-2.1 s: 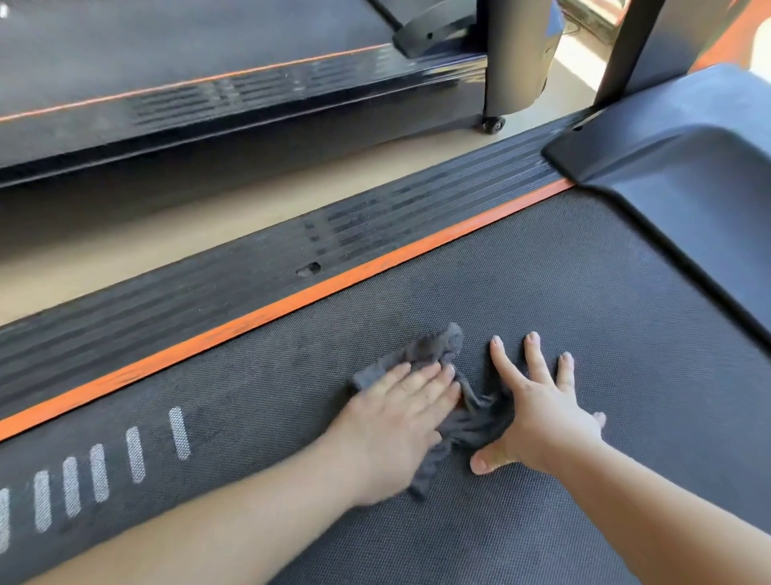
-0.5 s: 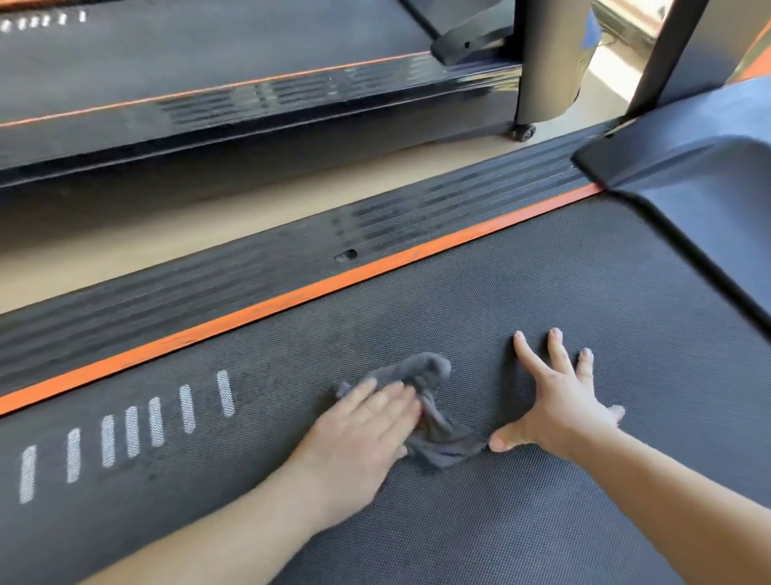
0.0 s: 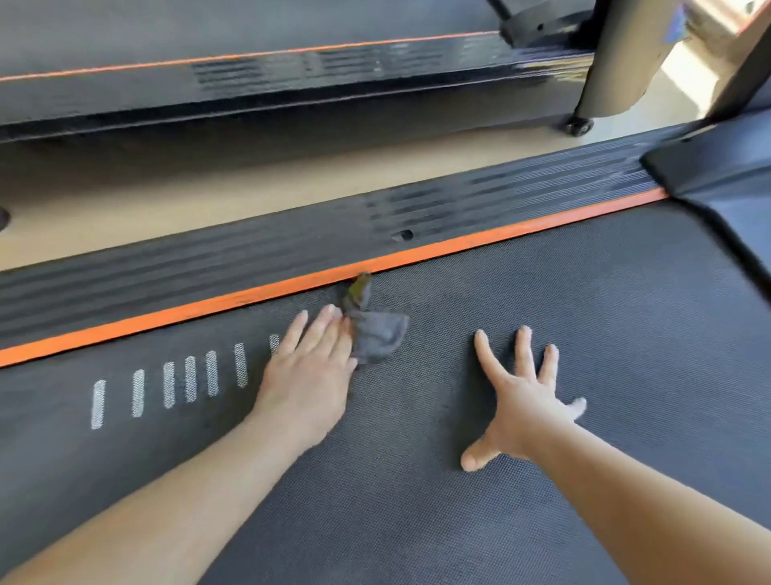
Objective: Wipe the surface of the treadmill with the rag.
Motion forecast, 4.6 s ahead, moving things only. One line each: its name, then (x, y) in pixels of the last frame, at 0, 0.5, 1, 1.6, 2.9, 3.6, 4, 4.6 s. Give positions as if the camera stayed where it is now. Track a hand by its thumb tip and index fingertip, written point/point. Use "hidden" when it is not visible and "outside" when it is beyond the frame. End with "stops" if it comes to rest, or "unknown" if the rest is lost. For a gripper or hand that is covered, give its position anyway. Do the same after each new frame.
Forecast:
gray and green rag: (359, 332) (386, 388) (359, 371) (403, 375) (481, 268) (497, 313) (491, 291) (476, 377)
left hand: (346, 359)/(336, 326) (375, 357)/(369, 340) (330, 338)/(322, 308) (423, 427)/(432, 385) (508, 299)/(518, 268) (490, 346)/(509, 325) (507, 314)/(512, 283) (457, 397)/(465, 370)
right hand: (458, 473)/(477, 329) (450, 478)/(467, 330) (447, 480)/(467, 329) (450, 478)/(470, 329) (527, 470)/(541, 335) stops

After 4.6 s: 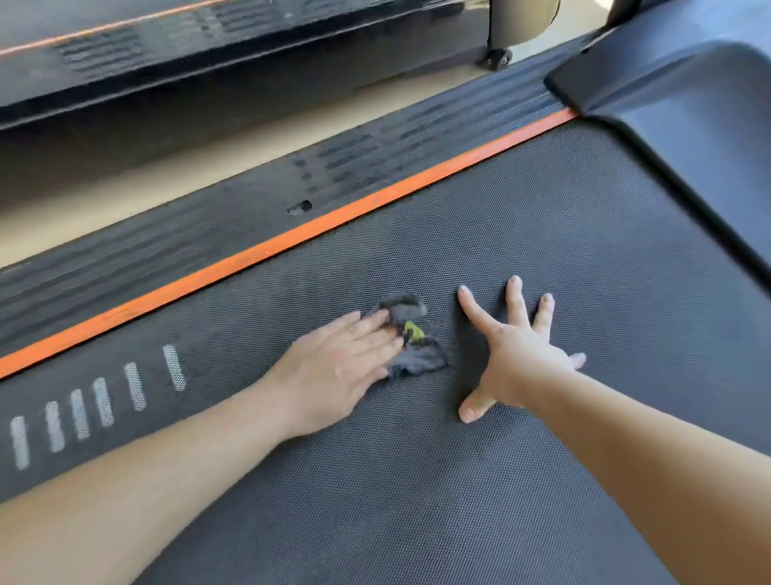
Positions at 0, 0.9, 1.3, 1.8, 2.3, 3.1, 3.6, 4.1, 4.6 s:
gray and green rag: (400, 341) (384, 375) (401, 391) (429, 405) (419, 435) (405, 426) (418, 460) (346, 431) (264, 382)
left hand: (379, 366)/(390, 336) (381, 422)/(384, 378) (410, 432)/(415, 385) (449, 471)/(447, 410) (433, 492)/(436, 423) (461, 498)/(458, 445) (415, 456)/(404, 442) (295, 390)/(285, 397) (342, 441)/(332, 376)
right hand: (456, 427)/(457, 287) (465, 507)/(470, 356) (465, 505)/(472, 356) (466, 501)/(473, 355) (466, 498)/(473, 355) (466, 494)/(472, 356) (445, 491)/(442, 388) (366, 393)/(375, 421) (362, 451)/(395, 321)

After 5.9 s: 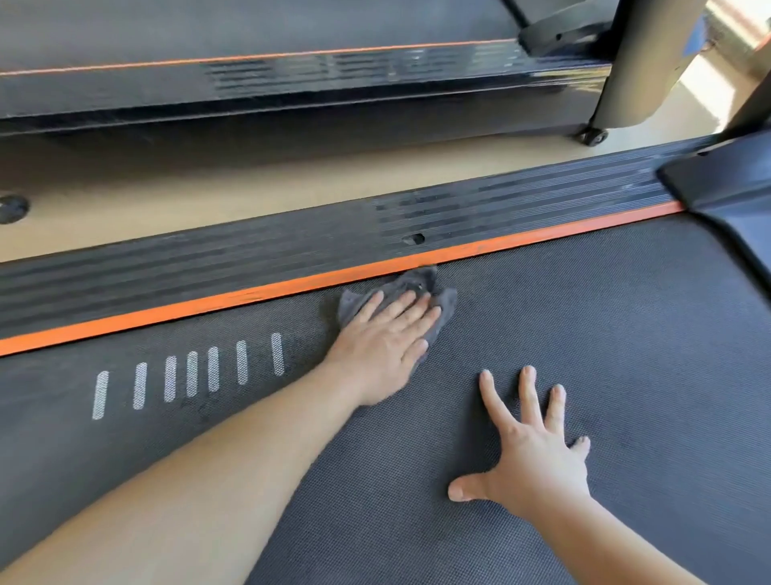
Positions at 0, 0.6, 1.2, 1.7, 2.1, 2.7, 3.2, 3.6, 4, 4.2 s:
gray and green rag: (399, 309) (418, 373) (471, 345) (567, 426) (571, 414) (633, 440) (680, 539) outside outside outside
left hand: (424, 338)/(436, 304) (423, 414)/(447, 380) (524, 404)/(535, 364) (598, 512)/(617, 471) (620, 493)/(633, 446) (626, 480)/(655, 461) outside outside outside outside
right hand: (443, 496)/(486, 367) (442, 497)/(485, 366) outside/(659, 497) outside/(663, 494) outside/(673, 500) outside outside outside outside outside

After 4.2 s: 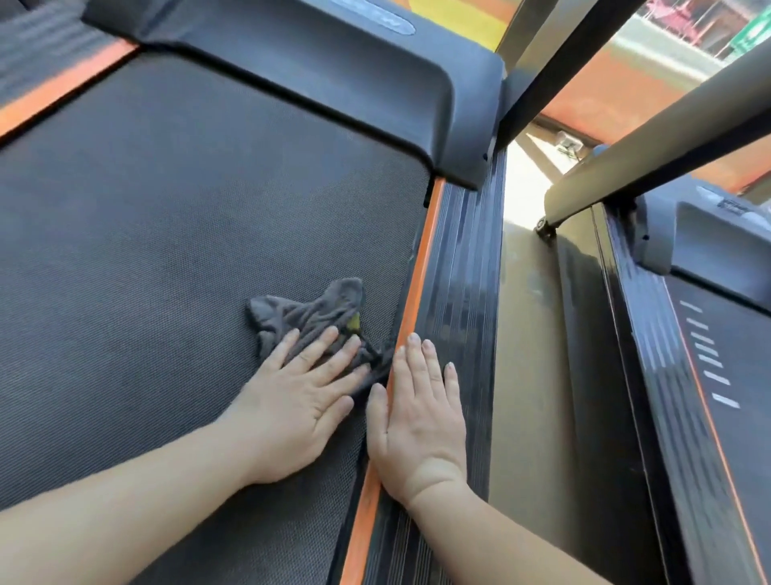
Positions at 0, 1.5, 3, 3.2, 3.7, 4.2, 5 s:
gray and green rag: (316, 332) (239, 390) (239, 376) (227, 347) (307, 453) (309, 470) (287, 532)
left hand: (347, 398)/(362, 367) (273, 472)/(286, 403) (290, 446)/(303, 382) (268, 375)/(286, 344) (325, 517)/(347, 445) (326, 538)/(347, 480) (249, 523)/(286, 476)
right hand: (378, 386)/(403, 352) (355, 410)/(395, 351) outside/(390, 411) outside/(392, 410) outside/(393, 414) outside/(393, 413) outside/(386, 414)

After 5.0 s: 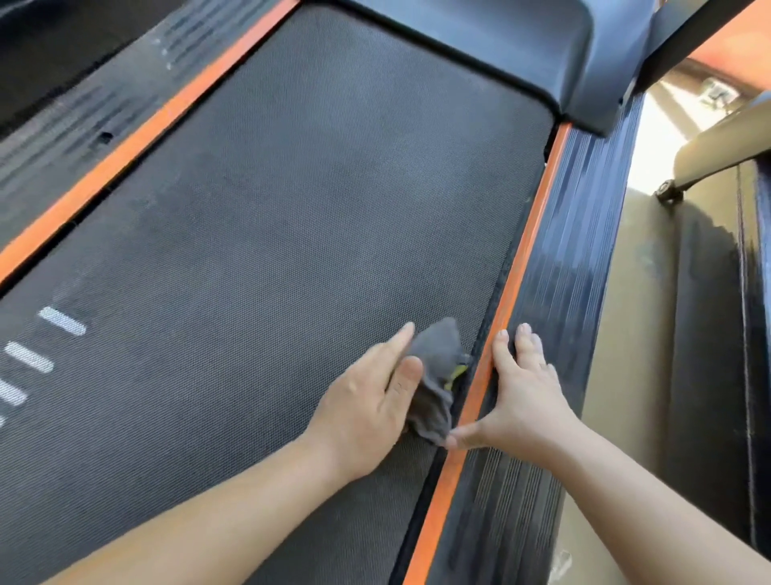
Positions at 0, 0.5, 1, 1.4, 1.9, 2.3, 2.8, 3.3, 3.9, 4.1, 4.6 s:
gray and green rag: (434, 378) (362, 376) (353, 392) (373, 366) (408, 286) (370, 296) (307, 305) (266, 245) (194, 211) (82, 271) (106, 216)
left hand: (416, 358)/(428, 347) (372, 382)/(351, 338) (298, 338)/(304, 365) (244, 329)/(233, 310) (207, 382)/(160, 326) (213, 384)/(172, 337) (197, 379)/(153, 324) (25, 404)/outside (33, 421)/outside stops
right hand: (440, 443)/(499, 325) (380, 361)/(376, 369) (364, 311)/(358, 345) (392, 329)/(413, 278) (360, 290)/(381, 256) (368, 313)/(363, 280) (305, 322)/(299, 288) (254, 259)/(259, 226) (164, 227)/(175, 196) (84, 327)/(75, 305) (122, 227)/(125, 221)

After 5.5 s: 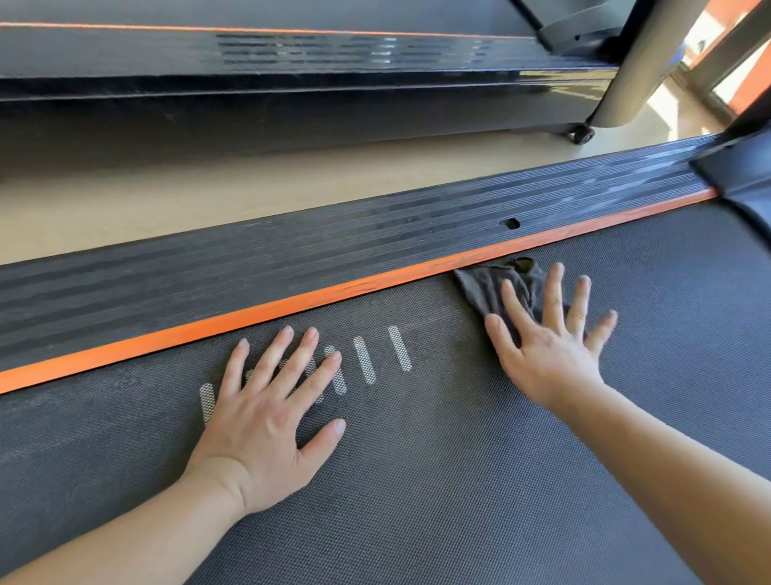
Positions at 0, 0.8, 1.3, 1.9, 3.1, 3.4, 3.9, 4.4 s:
gray and green rag: (506, 292) (438, 310) (496, 290) (427, 407) (358, 377) (460, 367) (469, 333) (438, 312)
left hand: (336, 421)/(330, 360) (337, 421)/(332, 358) (336, 420)/(331, 358) (349, 421)/(340, 347) (416, 398)/(401, 347) (508, 405)/(518, 355) (470, 363)/(479, 312) (443, 323)/(440, 296)
right hand: (495, 314)/(508, 280) (431, 342)/(419, 321) (485, 324)/(474, 314) (447, 353)/(422, 381) (465, 496)/(509, 360) stops

